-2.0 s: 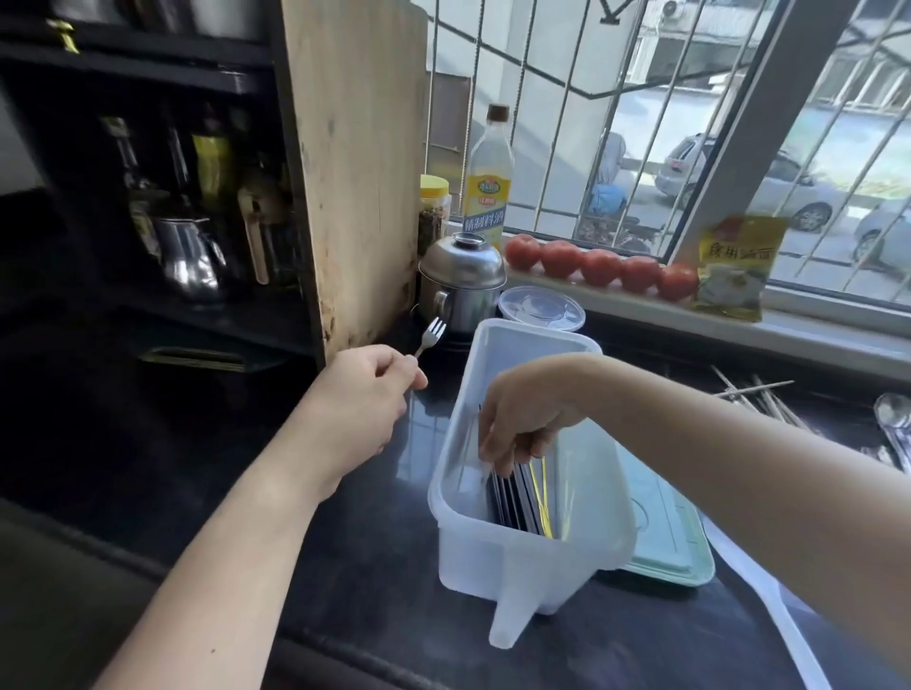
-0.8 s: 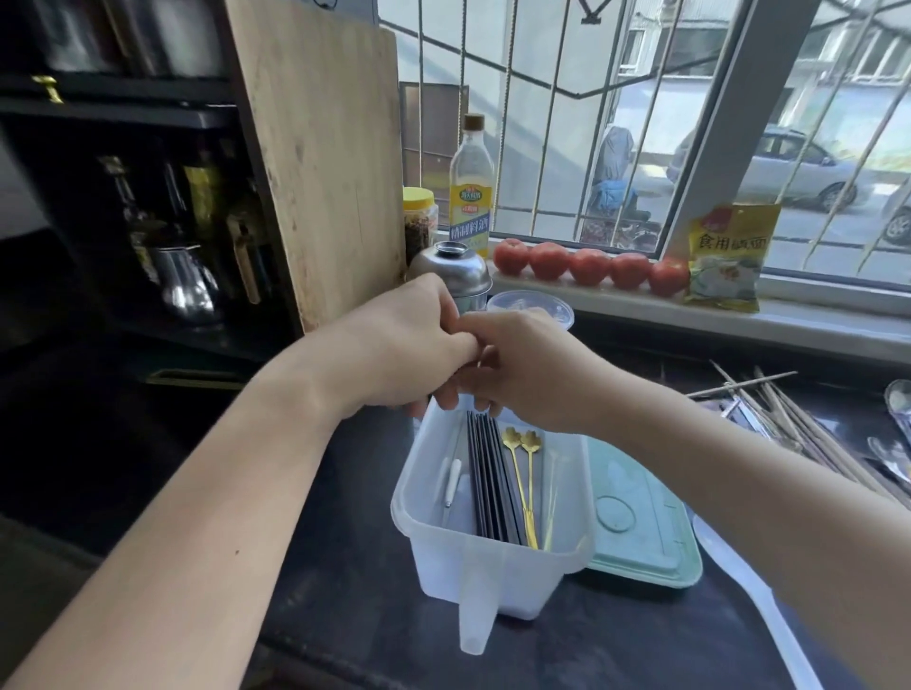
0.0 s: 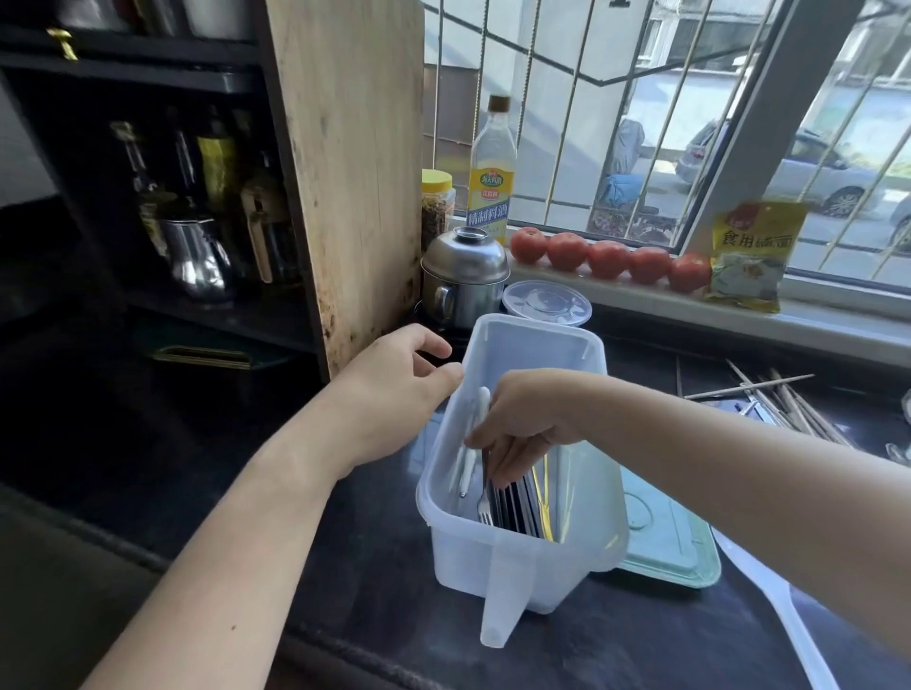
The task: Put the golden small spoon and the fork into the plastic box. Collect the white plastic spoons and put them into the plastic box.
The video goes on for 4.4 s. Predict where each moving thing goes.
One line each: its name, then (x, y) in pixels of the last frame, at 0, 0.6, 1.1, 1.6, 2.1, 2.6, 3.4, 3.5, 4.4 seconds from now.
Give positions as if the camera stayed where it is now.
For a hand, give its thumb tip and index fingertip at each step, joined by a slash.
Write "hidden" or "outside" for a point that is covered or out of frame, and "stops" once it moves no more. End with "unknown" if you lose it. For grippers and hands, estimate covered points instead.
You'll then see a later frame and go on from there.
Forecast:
small white-handled fork: (483, 455) (484, 478) hidden hidden hidden hidden hidden hidden hidden
white plastic soup spoon: hidden hidden hidden outside outside outside outside outside (792, 472)
white plastic soup spoon: hidden hidden hidden outside outside outside outside outside (785, 481)
left hand: (464, 356)/(457, 348) (456, 362)/(463, 360) (641, 338)/(678, 334) outside outside outside (881, 501)/outside (888, 509)/outside (823, 473)/(843, 471)
right hand: (470, 444)/(490, 456) (510, 418)/(512, 435) (609, 346)/(630, 372) outside outside outside outside outside (822, 499)/(793, 499)

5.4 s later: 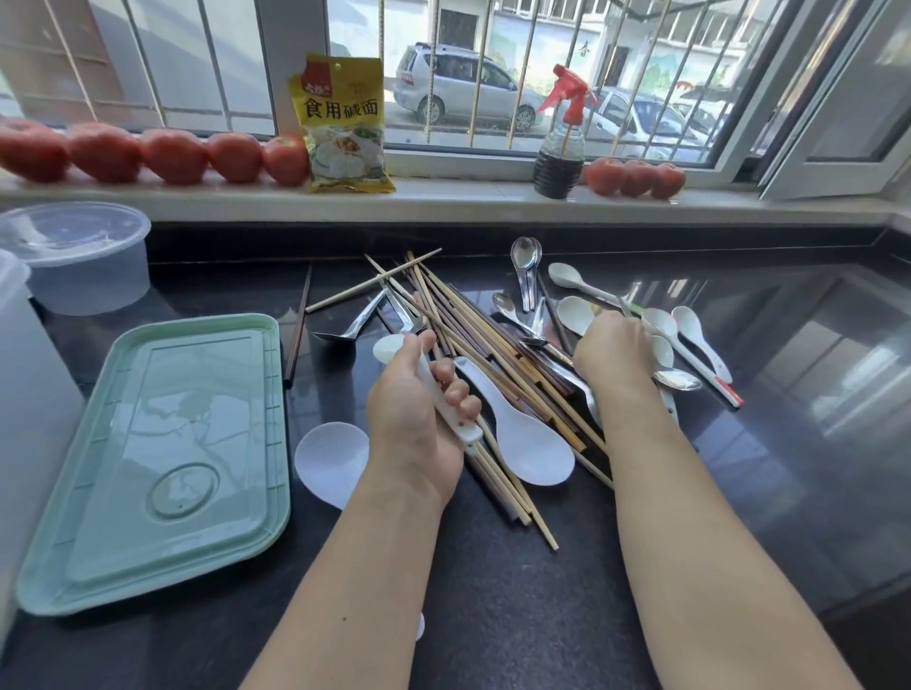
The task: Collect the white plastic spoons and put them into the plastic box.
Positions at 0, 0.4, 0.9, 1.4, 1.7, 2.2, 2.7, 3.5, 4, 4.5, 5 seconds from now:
white plastic soup spoon: (578, 316) (411, 316) (395, 377) (409, 372) (415, 371) (451, 370) hidden hidden hidden hidden hidden
white plastic soup spoon: (663, 367) (663, 367) (663, 367) (663, 367) (657, 369) (480, 305) (407, 337) (450, 386) (440, 391) (453, 390) (391, 367)
white plastic soup spoon: (699, 339) (699, 339) (699, 339) (699, 339) (699, 339) hidden hidden (694, 324) (702, 330) (697, 290) (435, 263)
left hand: (418, 340)/(439, 335) (394, 340)/(428, 335) (408, 348)/(407, 359) (429, 359)/(430, 341) (436, 343)/(440, 344) (433, 324)/(470, 353) (407, 327)/(457, 323) (444, 337)/(465, 356) (453, 350)/(469, 346) (464, 350)/(466, 352) (427, 327)/(420, 334)
right hand: (600, 346)/(608, 335) (439, 330)/(420, 341) (585, 282)/(567, 291) (675, 348)/(661, 340) (670, 358)/(689, 351) (501, 302)/(473, 278) (426, 338)/(407, 324) (686, 353)/(700, 354) (698, 356)/(720, 354) (727, 320)/(727, 297) (474, 304)/(470, 302)

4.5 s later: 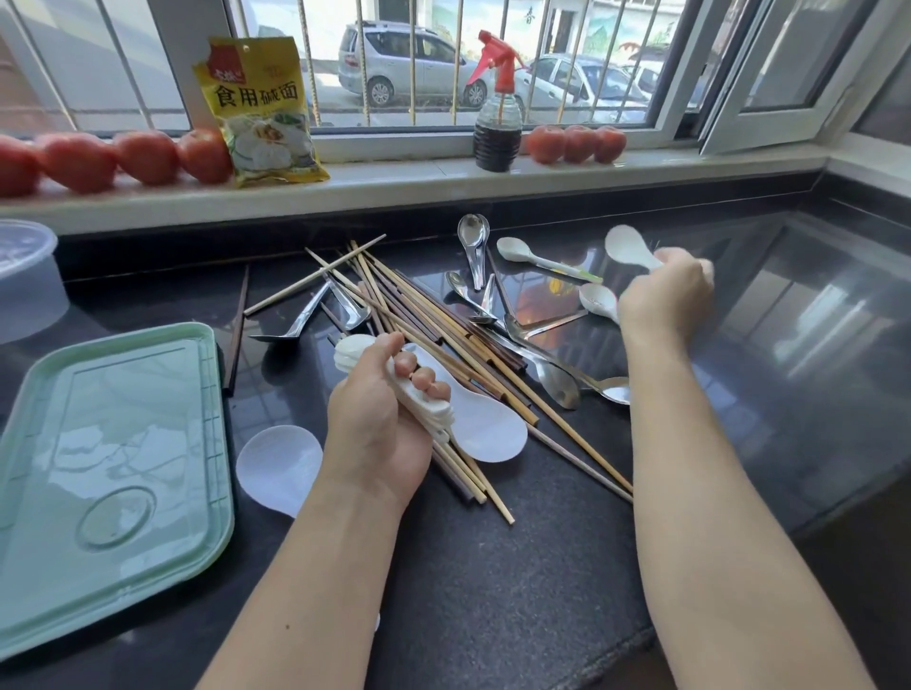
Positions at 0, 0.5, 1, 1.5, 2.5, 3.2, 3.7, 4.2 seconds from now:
white plastic soup spoon: (396, 378) (314, 362) hidden outside outside outside outside outside
white plastic soup spoon: (635, 250) (349, 249) hidden outside outside outside hidden hidden
left hand: (403, 336)/(405, 338) (349, 317)/(339, 326) unknown
right hand: (666, 277)/(666, 255) (405, 287)/(403, 286) outside outside outside outside outside outside

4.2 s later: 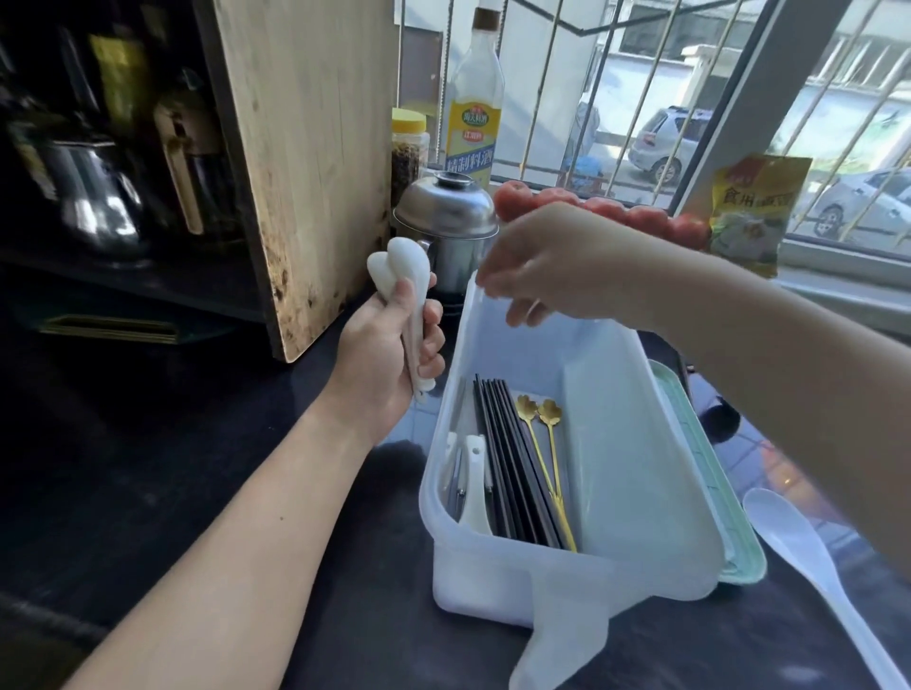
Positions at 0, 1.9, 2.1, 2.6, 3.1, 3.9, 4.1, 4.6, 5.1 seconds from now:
white plastic soup spoon: (382, 276) hidden hidden (380, 287) (393, 303) (411, 308) (414, 311) (418, 315) (420, 316)
white plastic soup spoon: hidden (398, 287) (410, 301) (470, 231) (487, 471) (492, 496) (492, 496) (484, 491) (474, 485)
white plastic soup spoon: (411, 299) (470, 483) (470, 483) (470, 483) (470, 483) (470, 483) (470, 483) hidden hidden
left hand: (410, 281)/(436, 284) (406, 286)/(432, 291) (393, 277)/(444, 286) (393, 278)/(411, 317) (407, 298)/(418, 327) (408, 303)/(438, 296) (412, 303)/(445, 301) (413, 305)/(450, 309) (414, 303)/(451, 312)
right hand: (491, 284)/(480, 289) (500, 449)/(497, 468) (494, 279)/(490, 289) (498, 162)/(500, 189) (495, 491)/(529, 468) (523, 372)/(519, 388) (515, 442)/(500, 439) (497, 463)/(520, 445) (501, 440)/(484, 426)

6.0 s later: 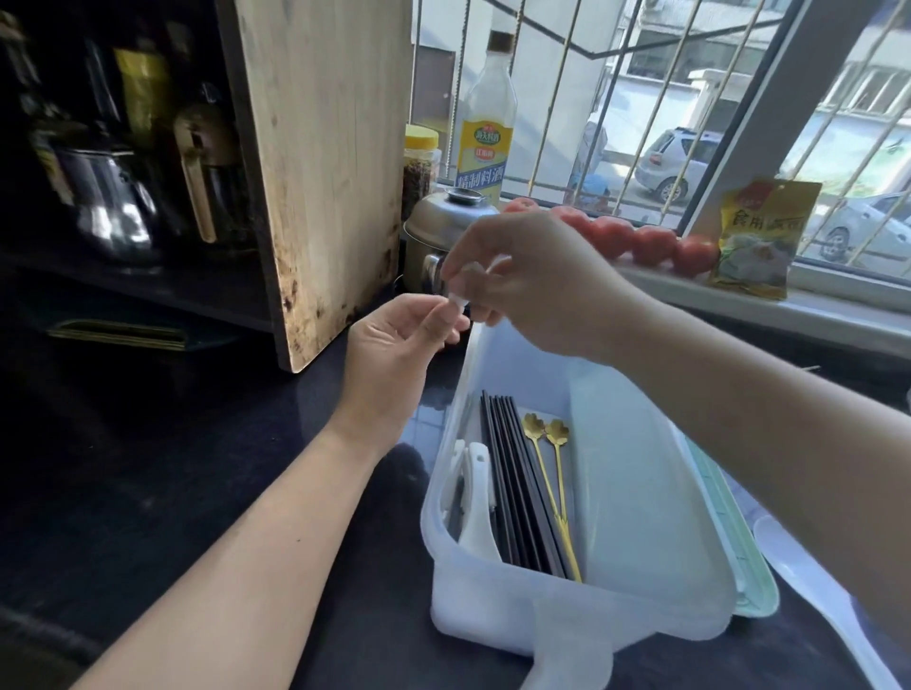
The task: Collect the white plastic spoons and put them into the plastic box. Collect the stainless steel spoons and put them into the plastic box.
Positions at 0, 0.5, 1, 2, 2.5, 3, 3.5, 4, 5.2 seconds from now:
white plastic soup spoon: (464, 289) (492, 413) (520, 542) (530, 533) (483, 484) (479, 492) (480, 490) (480, 490) hidden
left hand: (451, 299)/(456, 307) (424, 305)/(436, 294) (443, 318)/(458, 313) (448, 324)/(463, 328) (448, 324)/(463, 330) (446, 323)/(462, 329) (443, 322)/(458, 327) (854, 196)/(837, 206) (800, 452)/(779, 392)
right hand: (465, 273)/(450, 280) (525, 420)/(559, 420) (514, 539)/(536, 517) (516, 478)/(526, 470) (506, 441)/(490, 435) (505, 463)/(485, 459) (506, 409)/(505, 420) (791, 339)/(782, 332) (894, 372)/(900, 409)

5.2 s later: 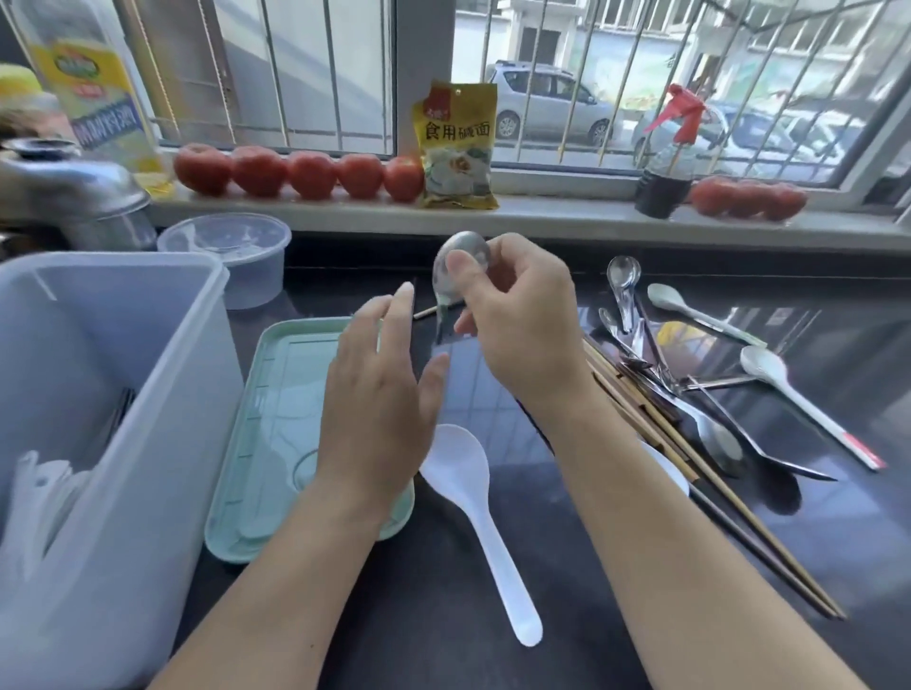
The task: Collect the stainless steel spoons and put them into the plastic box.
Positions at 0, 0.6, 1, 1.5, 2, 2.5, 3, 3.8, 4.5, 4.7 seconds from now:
stainless steel soup spoon: (454, 280) (398, 316) (426, 342) (489, 384) (452, 411) (449, 416) (473, 405) (438, 357) (450, 382) (443, 394)
stainless steel soup spoon: (619, 334) (621, 333) (621, 297) (504, 396) (474, 408) (469, 398) (479, 399) (443, 354) (457, 384) (451, 395)
stainless steel soup spoon: (623, 286) (623, 286) (623, 286) (623, 286) (623, 286) (623, 286) (623, 286) (518, 375) (457, 376) (452, 388)
left hand: (434, 355)/(410, 300) (393, 357)/(418, 338) (422, 371)/(450, 364) (484, 415)/(512, 421) (460, 406)/(491, 387) (466, 377)/(504, 375) (479, 399)/(505, 405) (443, 368)/(464, 379) (465, 386)/(482, 392) (462, 397)/(484, 387)
right hand: (456, 255)/(467, 291) (646, 367)/(639, 348) (660, 267)/(643, 280) (545, 291)/(510, 314) (503, 322)/(474, 296) (495, 326)/(482, 344) (503, 324)/(489, 334) (546, 286)/(516, 302) (465, 322)/(482, 388) (541, 311)/(538, 340)

